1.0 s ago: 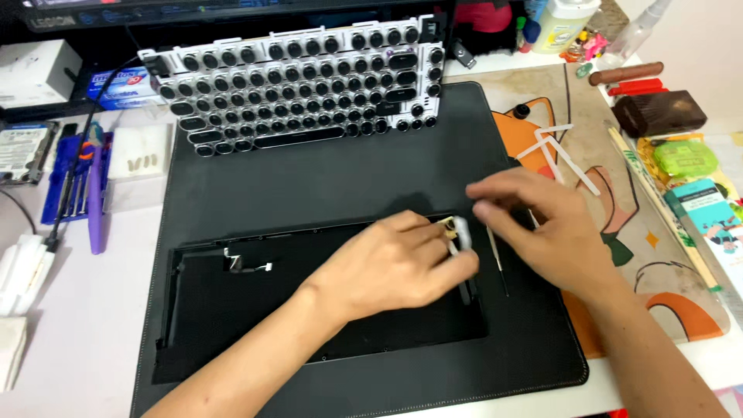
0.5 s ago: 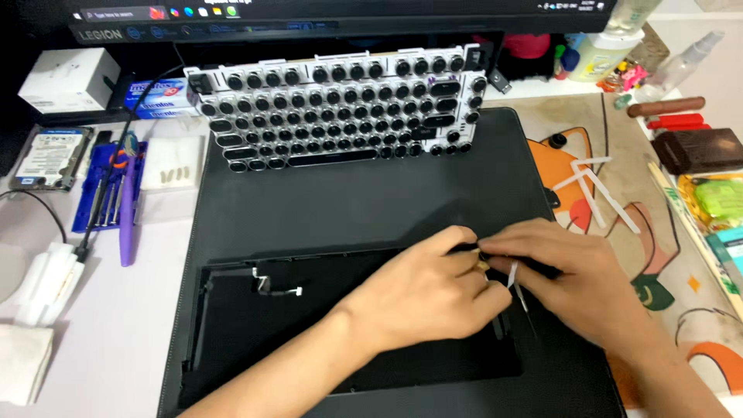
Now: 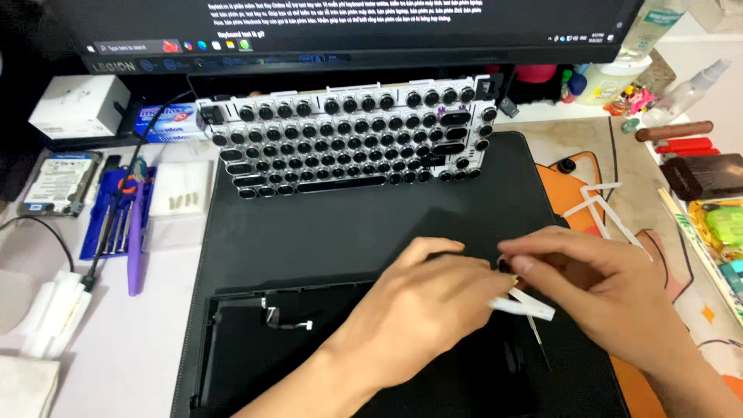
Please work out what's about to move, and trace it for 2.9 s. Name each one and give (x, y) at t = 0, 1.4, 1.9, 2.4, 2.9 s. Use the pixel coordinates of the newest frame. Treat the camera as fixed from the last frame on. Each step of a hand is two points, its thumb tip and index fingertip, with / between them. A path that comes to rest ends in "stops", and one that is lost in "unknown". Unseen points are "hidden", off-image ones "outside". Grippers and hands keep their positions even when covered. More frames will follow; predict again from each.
small circuit board with white ribbon cable: (506, 272) (439, 296) (439, 284) (436, 289) (444, 293)
left hand: (491, 297)/(507, 277) (431, 291)/(442, 278) (424, 283)/(434, 273) (425, 283)/(433, 284) (437, 296)/(441, 278)
right hand: (517, 267)/(499, 253) (452, 286)/(446, 285) (436, 296)/(437, 273) (433, 301)/(433, 280) (466, 283)/(441, 273)

